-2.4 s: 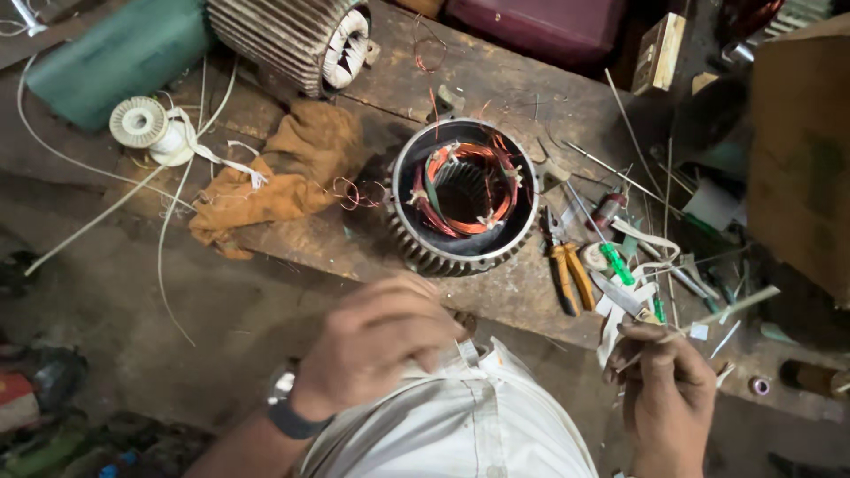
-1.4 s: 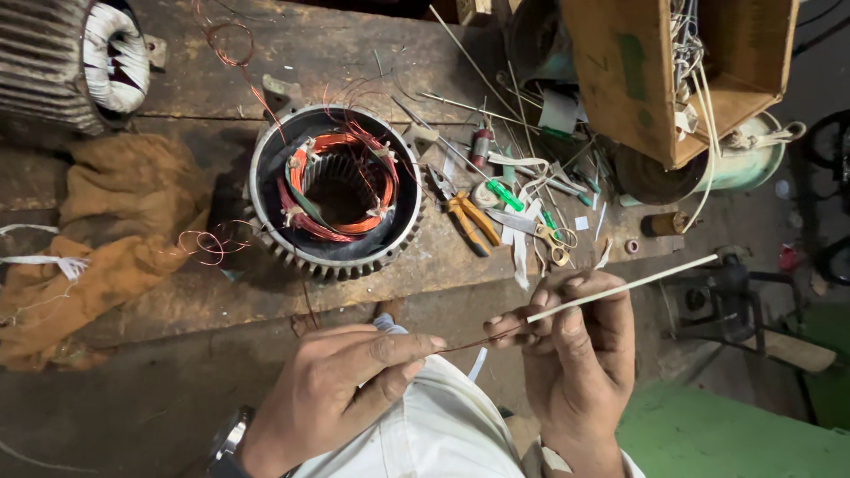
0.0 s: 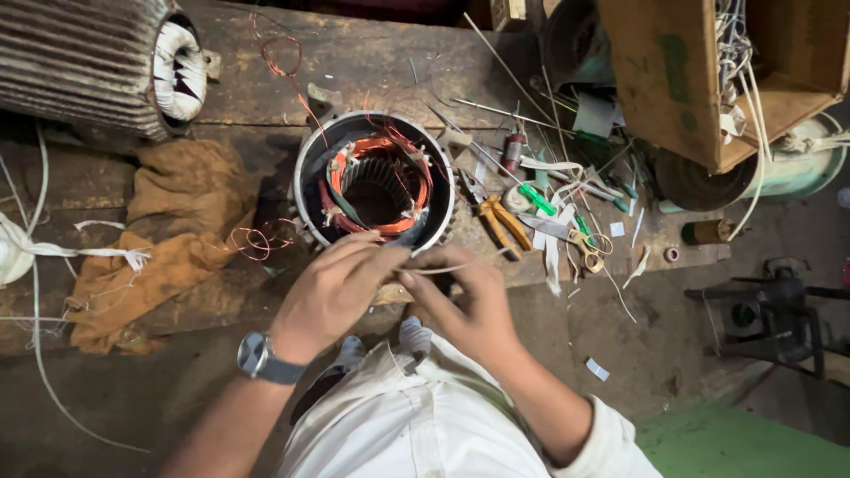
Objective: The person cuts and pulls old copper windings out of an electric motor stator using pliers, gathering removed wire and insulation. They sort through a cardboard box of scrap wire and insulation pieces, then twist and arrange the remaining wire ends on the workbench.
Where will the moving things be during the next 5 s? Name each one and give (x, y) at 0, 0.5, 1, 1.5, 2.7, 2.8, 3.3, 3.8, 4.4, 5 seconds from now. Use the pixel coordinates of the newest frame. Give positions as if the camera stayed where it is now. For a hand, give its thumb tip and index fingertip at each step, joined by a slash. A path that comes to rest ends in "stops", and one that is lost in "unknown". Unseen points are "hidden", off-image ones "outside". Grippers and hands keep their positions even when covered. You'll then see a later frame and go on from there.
white insulation sleeve: (454, 267) (347, 260) (261, 258) (267, 253) stops
cream insulation sleeve: hidden hidden hidden hidden (447, 179) (447, 202) (595, 262) (580, 186) (577, 208) (610, 241)
brass-handled scissors: (568, 236) (568, 236) (568, 236) (568, 236) hidden hidden (598, 227) (597, 252) (618, 250) (649, 212)
thin copper lead wire: hidden (408, 370) hidden hidden (220, 309) stops
left hand: (389, 287)/(399, 257) (351, 290)/(368, 270) (247, 269)/(236, 267) (332, 351)/(330, 360) (473, 235)/(468, 206) (481, 246)/(478, 218) (549, 252)/(550, 241) (546, 221)/(537, 219) (559, 228)/(552, 225) (592, 251)/(623, 232)
right hand: (410, 283)/(414, 271) (435, 407)/(464, 399) (526, 298)/(532, 286) (555, 130)/(566, 121) (487, 212)/(486, 197) (494, 227)/(495, 210) (623, 227)/(599, 228) (588, 280)/(589, 275) (588, 285)/(587, 290) (616, 249)/(604, 245)

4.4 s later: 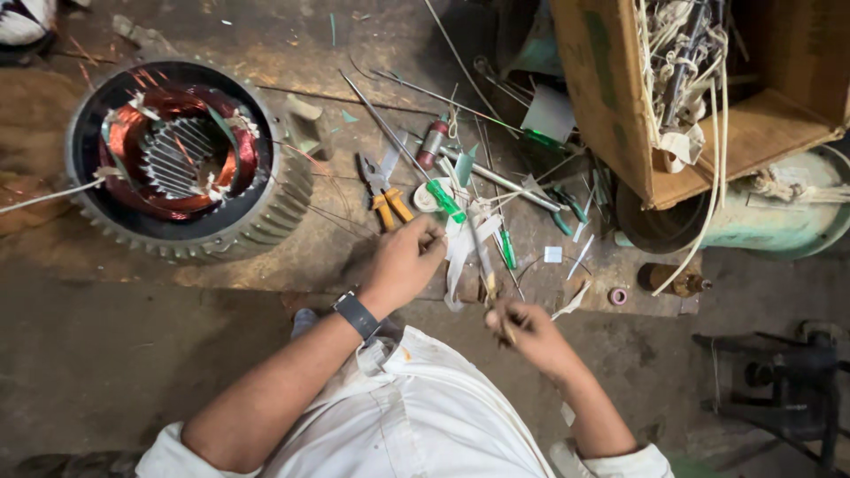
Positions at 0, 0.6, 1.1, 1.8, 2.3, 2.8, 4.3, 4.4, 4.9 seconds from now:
cream insulation sleeve: (471, 220) (503, 264) (578, 299) (531, 331) (502, 274) (364, 196) (286, 179) (281, 173) (274, 134)
brass-handled scissors: (489, 281) (502, 237) stops
thin copper lead wire: (335, 219) (335, 219) (373, 238) (441, 272) (429, 246) (329, 178) (338, 238) (342, 233) hidden
left hand: (443, 240)/(439, 235) (389, 278)/(426, 262) (316, 222)/(333, 209) (326, 288)/(357, 265) (318, 253)/(352, 219) (271, 214)/(294, 181) (240, 165)/(242, 156) (237, 175)/(231, 150) outside
right hand: (482, 314)/(487, 319) (499, 279)/(490, 271) (529, 312)/(530, 297) (421, 307)/(445, 295) (411, 263)/(422, 251) (315, 200)/(327, 194) (332, 298)/(329, 295) (356, 279)/(350, 269) (366, 270)/(361, 245)

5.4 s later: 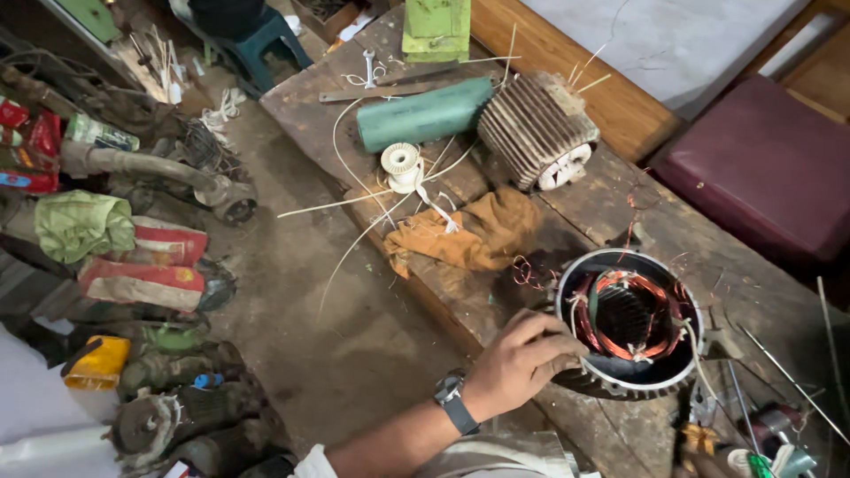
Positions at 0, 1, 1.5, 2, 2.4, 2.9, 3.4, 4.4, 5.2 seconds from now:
white insulation sleeve: (578, 343) (560, 339) (577, 354) (583, 359) (575, 370) (566, 383) hidden hidden (547, 344)
cream insulation sleeve: (696, 358) (696, 358) (699, 355) (691, 367) (695, 373) (700, 383) (673, 383) (673, 368) (673, 368)
thin copper lead wire: hidden hidden hidden hidden hidden outside (644, 433) hidden hidden
left hand: (573, 363)/(580, 347) (559, 342)/(569, 327) (570, 351)/(577, 337) (575, 358)/(589, 351) (657, 352)/(685, 346) (679, 355)/(700, 357) (597, 375)/(615, 370) (595, 382)/(615, 373) (560, 388)/(560, 379)
right hand: (676, 424)/(682, 410) (710, 376)/(723, 374) (717, 389)/(731, 389) (700, 403)/(706, 408) (706, 433)/(720, 426) (677, 446)/(691, 433) (641, 447)/(640, 445) (620, 454)/(628, 442) outside

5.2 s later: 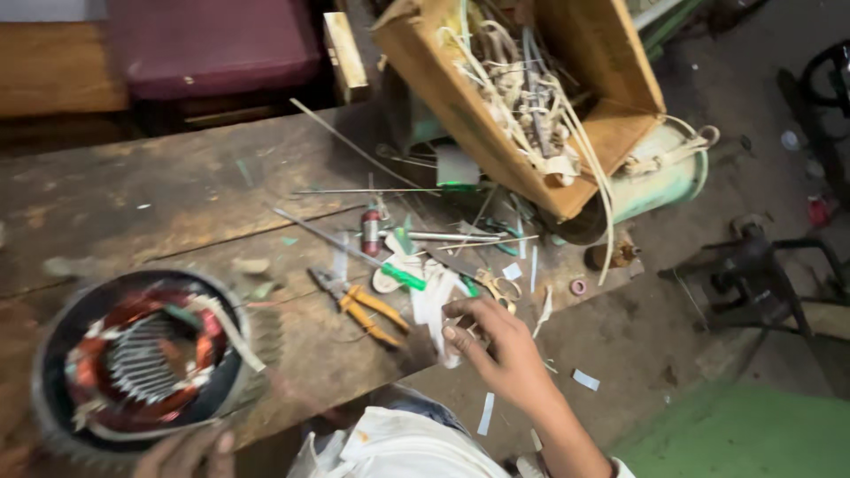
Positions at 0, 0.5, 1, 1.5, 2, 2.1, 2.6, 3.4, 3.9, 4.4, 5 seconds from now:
cardboard box of scrap insulation: (525, 86) (525, 86) (525, 86) (507, 75) (497, 84) (496, 84) (498, 87) (500, 88) (502, 89) (503, 91) (488, 89)
right hand: (450, 334)/(451, 311) (608, 177)/(626, 153) (569, 168)/(573, 139) (521, 145)/(498, 111) (549, 104)/(527, 87) (549, 105)/(524, 84) (482, 121)/(452, 96) (503, 85)/(501, 77) (471, 98)/(476, 78) (483, 93)/(467, 83) (472, 97)/(468, 86)

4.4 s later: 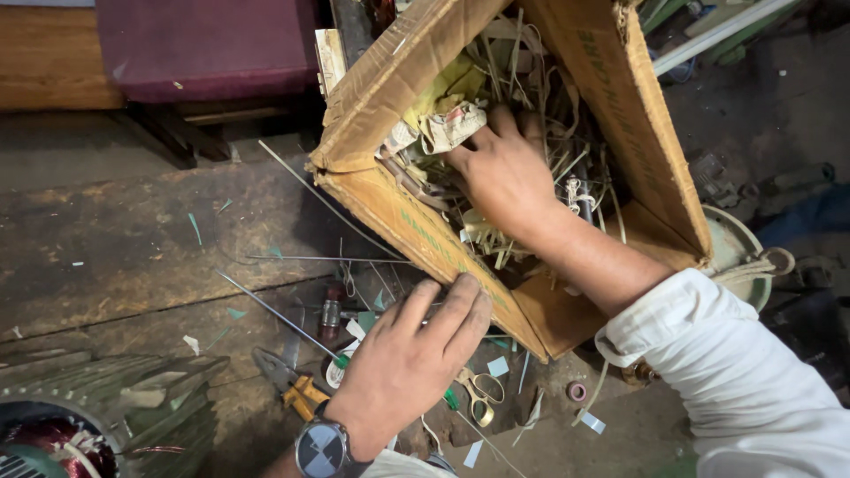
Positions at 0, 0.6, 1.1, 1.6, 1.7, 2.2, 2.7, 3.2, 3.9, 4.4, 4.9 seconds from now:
cardboard box of scrap insulation: (505, 166) (490, 160) (470, 145) (493, 148) (495, 154) (511, 165) (506, 156) (499, 155) (486, 163) (492, 157) (482, 159)
bunch of short yellowish sleeves: hidden hidden hidden (537, 200) (562, 220) (562, 306) (525, 298) (523, 312) (526, 314) (524, 319) (519, 320)
left hand: (456, 343)/(479, 295) (445, 344)/(472, 295) (437, 336)/(469, 290) (463, 340)/(492, 297) (484, 333)/(493, 290) (510, 346)/(518, 302) (448, 303)/(473, 279) (461, 311)/(479, 288) (454, 312)/(478, 292) (456, 310)/(477, 293) (463, 312)/(470, 300)
right hand: (474, 173)/(456, 157) (459, 179)/(456, 163) (464, 189)/(461, 168) (560, 209)/(571, 185) (604, 216)/(614, 196) (581, 299)/(595, 284) (538, 169)/(565, 139) (478, 227)/(502, 162) (570, 209)/(579, 165) (510, 218)/(503, 178) (499, 208)/(491, 171)

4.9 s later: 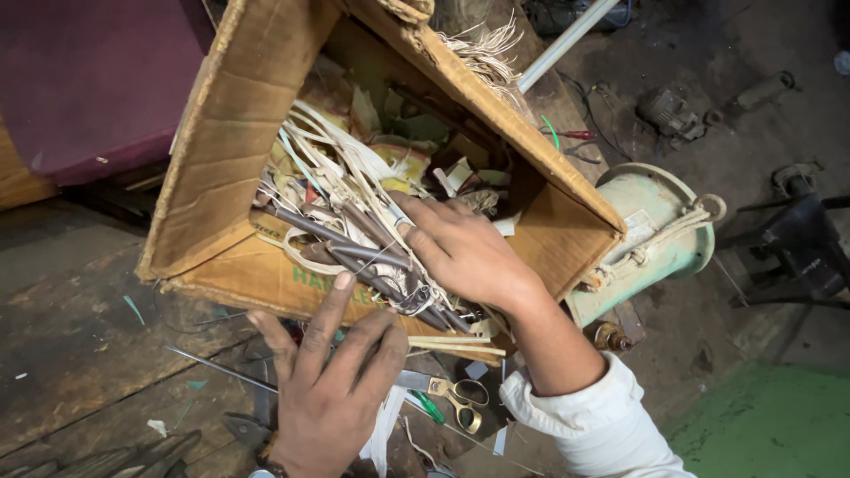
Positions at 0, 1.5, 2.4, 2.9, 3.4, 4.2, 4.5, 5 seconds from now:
cardboard box of scrap insulation: (379, 186) (396, 171) (406, 177) (390, 194) (391, 194) (391, 194) (391, 194) (367, 179)
bunch of short yellowish sleeves: (449, 344) (442, 341) (444, 345) (451, 346) (395, 394) (378, 475) outside (329, 439)
left hand: (390, 350)/(395, 335) (386, 356)/(401, 324) (385, 360)/(399, 329) (383, 360)/(400, 330) (326, 432)/(325, 411) outside/(361, 457) outside/(370, 470) (304, 450)/(297, 434)
right hand: (409, 231)/(397, 192) (449, 258)/(429, 200) (489, 160)/(475, 119) (522, 229)/(515, 201) (601, 309)/(588, 291) outside/(391, 467) outside (454, 365)/(455, 343)

